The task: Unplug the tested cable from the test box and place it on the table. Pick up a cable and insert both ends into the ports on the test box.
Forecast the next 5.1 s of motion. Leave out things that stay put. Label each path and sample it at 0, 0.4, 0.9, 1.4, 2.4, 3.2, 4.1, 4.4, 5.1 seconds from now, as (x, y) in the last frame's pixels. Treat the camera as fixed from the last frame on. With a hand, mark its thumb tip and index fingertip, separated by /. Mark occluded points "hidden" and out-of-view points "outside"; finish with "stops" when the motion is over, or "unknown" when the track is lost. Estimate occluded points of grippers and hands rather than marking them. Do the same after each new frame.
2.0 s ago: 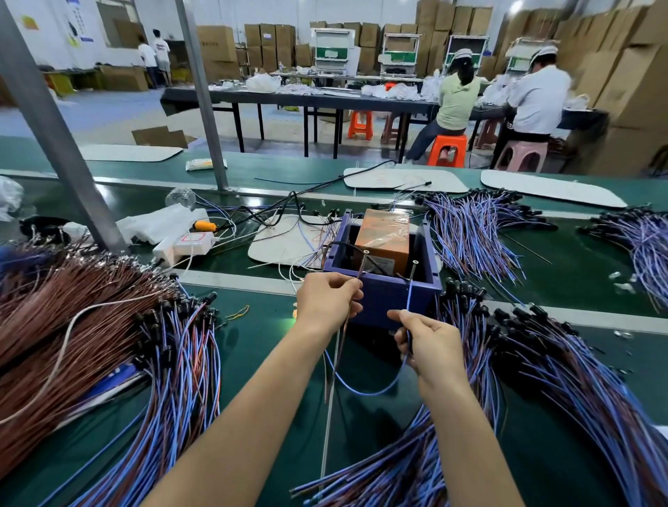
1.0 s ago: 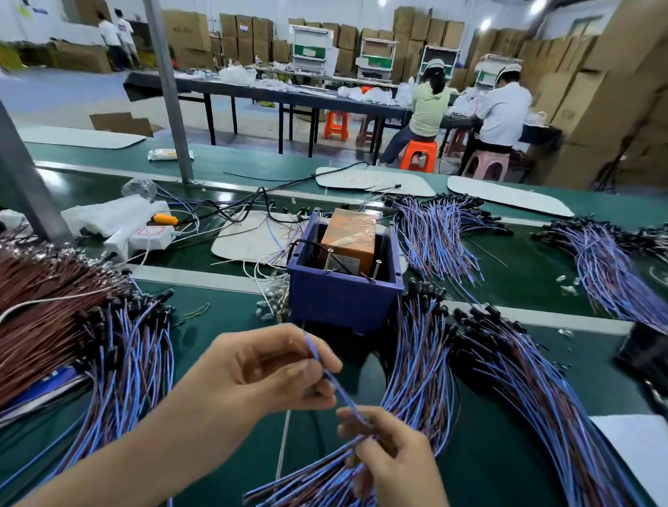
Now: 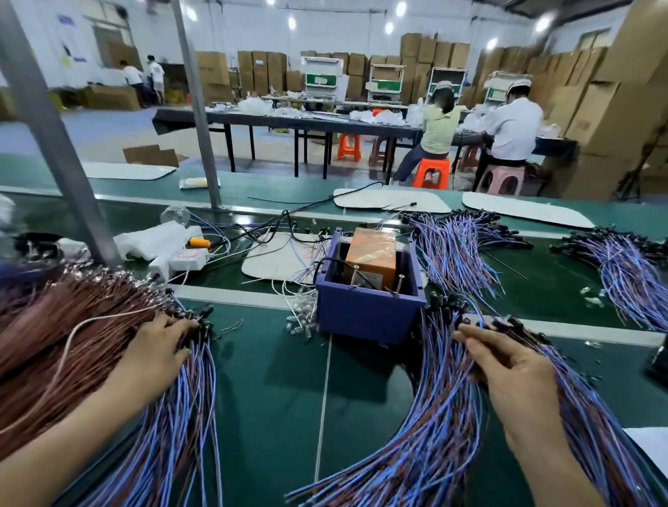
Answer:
blue and brown two-wire cable: hidden (188, 359) (276, 370) (400, 386) (341, 382) (349, 382) (385, 346) (423, 395) hidden
left hand: (185, 353)/(193, 322) (177, 336)/(192, 319) unknown
right hand: (463, 344)/(455, 332) (414, 390)/(407, 397) unknown

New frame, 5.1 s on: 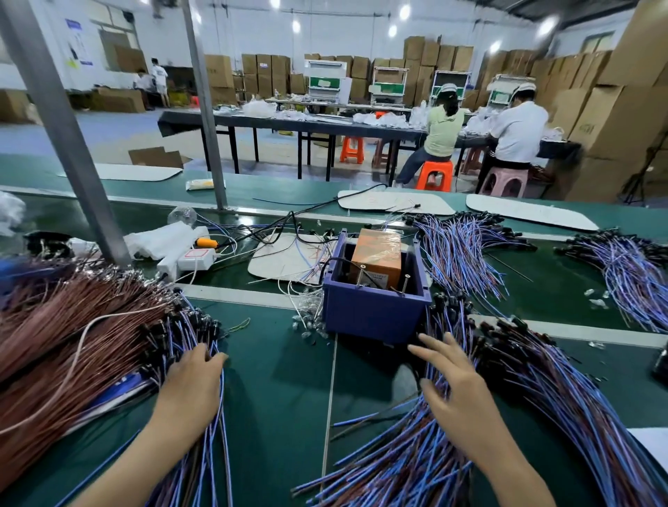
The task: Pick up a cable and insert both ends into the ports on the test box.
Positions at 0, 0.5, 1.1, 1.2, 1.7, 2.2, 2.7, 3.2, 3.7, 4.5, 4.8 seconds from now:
blue and brown two-wire cable: hidden (360, 340) (425, 381) (412, 380) (452, 402) (444, 402) (392, 369) (395, 371) (393, 371) (391, 373) (390, 377)
left hand: (215, 370)/(223, 345) (330, 411)/(363, 389) (319, 404)/(333, 406) (304, 391)/(317, 392) (346, 345)/(347, 338) (364, 312)/(361, 310) (357, 303)/(361, 305) (356, 302)/(361, 305) (359, 303)/(362, 305) (358, 307)/(362, 310) (367, 308)/(372, 313)
right hand: (419, 374)/(403, 339) (355, 354)/(314, 379) (474, 331)/(424, 349) (480, 336)/(420, 377) (343, 346)/(338, 332) (377, 323)/(374, 316) (407, 331)/(401, 315) (411, 332)/(409, 314) (407, 330)/(403, 313) (401, 330)/(396, 312) (396, 332)/(387, 319)

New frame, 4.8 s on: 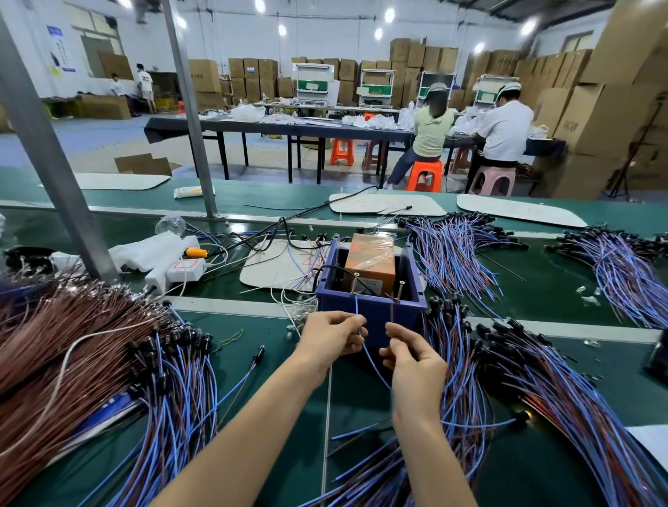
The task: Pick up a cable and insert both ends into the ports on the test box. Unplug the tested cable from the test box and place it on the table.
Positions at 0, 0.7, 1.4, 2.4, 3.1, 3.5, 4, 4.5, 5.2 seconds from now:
blue and brown two-wire cable: (388, 387) (400, 397) hidden hidden hidden hidden hidden hidden hidden
blue and brown two-wire cable: (228, 395) (228, 395) (228, 395) (337, 392) (330, 399) (351, 382) (386, 386) (387, 386) (395, 393)
left hand: (363, 317)/(368, 322) (324, 442)/(335, 425) (233, 392)/(238, 381) (250, 415)/(262, 416) (327, 404)/(332, 404) (346, 361)/(342, 357) (350, 295)/(352, 297) (348, 295)/(350, 297) (235, 409)/(233, 386)
right hand: (392, 340)/(383, 327) (460, 352)/(468, 339) (387, 402)/(370, 382) (426, 347)/(414, 343) (328, 407)/(314, 402) (350, 370)/(342, 371) (400, 315)/(393, 321) (405, 316)/(398, 321) (338, 442)/(341, 467)

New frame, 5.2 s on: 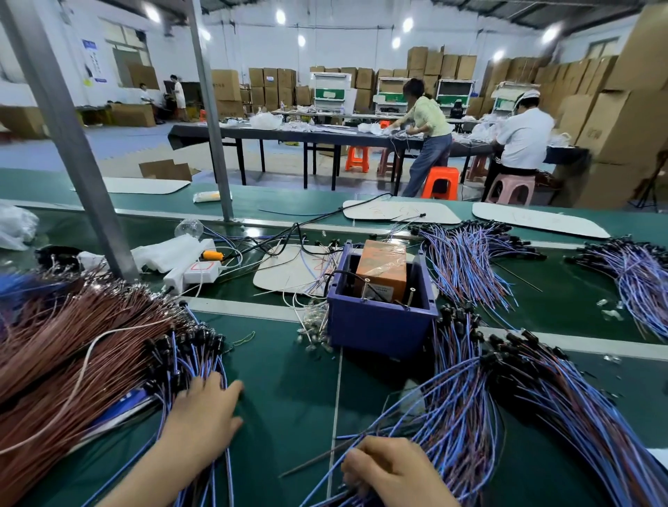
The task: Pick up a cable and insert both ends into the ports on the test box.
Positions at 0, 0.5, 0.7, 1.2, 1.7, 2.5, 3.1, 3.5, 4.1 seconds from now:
blue and brown two-wire cable: hidden (242, 358) (298, 346) (367, 391) (387, 407) (381, 394) (427, 379) stops
left hand: (245, 409)/(244, 386) (243, 368)/(244, 344) (270, 360)/(280, 336) (301, 413)/(310, 409) (279, 423)/(284, 429) (338, 361)/(338, 363) (275, 362)/(295, 356) stops
right hand: (344, 446)/(347, 472) (348, 431)/(339, 448) (356, 403)/(337, 406) (424, 374)/(398, 375) (468, 336)/(461, 364) (364, 360)/(355, 370) (414, 322)/(409, 319) (407, 309)/(413, 316) (398, 313)/(392, 301)

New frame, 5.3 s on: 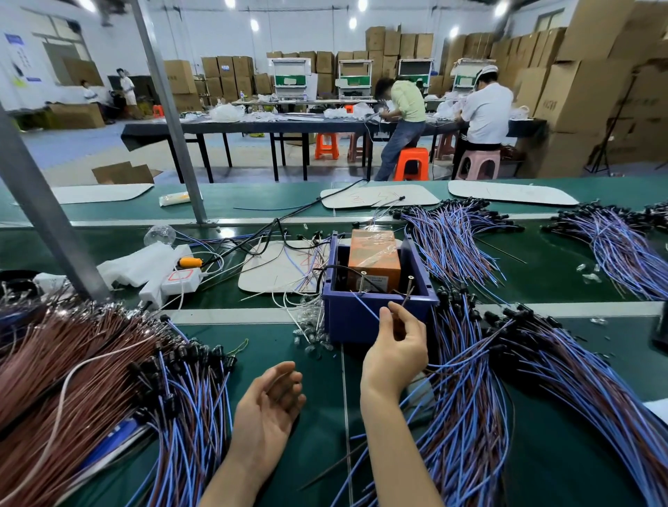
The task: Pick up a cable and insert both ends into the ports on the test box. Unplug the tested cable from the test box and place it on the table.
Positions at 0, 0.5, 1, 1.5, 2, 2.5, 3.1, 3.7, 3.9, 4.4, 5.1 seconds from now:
blue and brown two-wire cable: (433, 366) (434, 366) (432, 368) (433, 368) (439, 370) (421, 406) (431, 375) (415, 375) stops
left hand: (278, 371)/(297, 366) (285, 373)/(299, 369) (369, 309)/(382, 315) (371, 307)/(382, 314) (375, 308)/(384, 314) (392, 378)/(405, 374) outside (226, 447)/(238, 409) (236, 428)/(232, 394) (216, 390)/(217, 368) (242, 413)/(205, 359)
right hand: (386, 308)/(389, 304) (382, 311)/(380, 306) (382, 313)/(379, 305) (389, 314)/(386, 297) (397, 317)/(398, 299) (400, 381)/(393, 383) (466, 378)/(461, 354) (447, 388)/(446, 360) (452, 391)/(442, 364) (457, 390)/(446, 367) (454, 386)/(447, 369)

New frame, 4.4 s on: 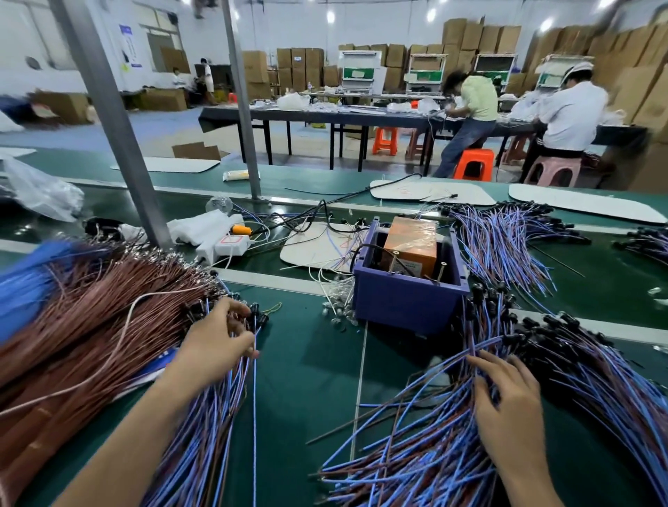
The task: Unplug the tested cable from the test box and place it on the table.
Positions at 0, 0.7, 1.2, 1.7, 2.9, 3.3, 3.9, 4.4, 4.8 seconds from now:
bundle of blue and brown cables: (209, 408) (209, 408) (206, 428) (239, 428) (259, 345) stops
blue and brown two-wire cable: hidden hidden hidden hidden (228, 344) (247, 347) (476, 325) (406, 346) (407, 395)
left hand: (247, 335)/(250, 317) (266, 362)/(241, 308) (258, 367)/(258, 327) (276, 332)/(270, 331) (268, 268)/(260, 242) (307, 274)/(319, 270) (368, 312)/(415, 310) (406, 259)/(414, 273) (378, 284)/(385, 301)
right hand: (475, 383)/(468, 359) (473, 379)/(469, 362) (473, 377)/(469, 362) (474, 377)/(470, 363) (434, 331)/(416, 341) (359, 290)/(312, 320) (561, 218)/(496, 236) (399, 274)/(385, 304) (468, 307)/(451, 305)

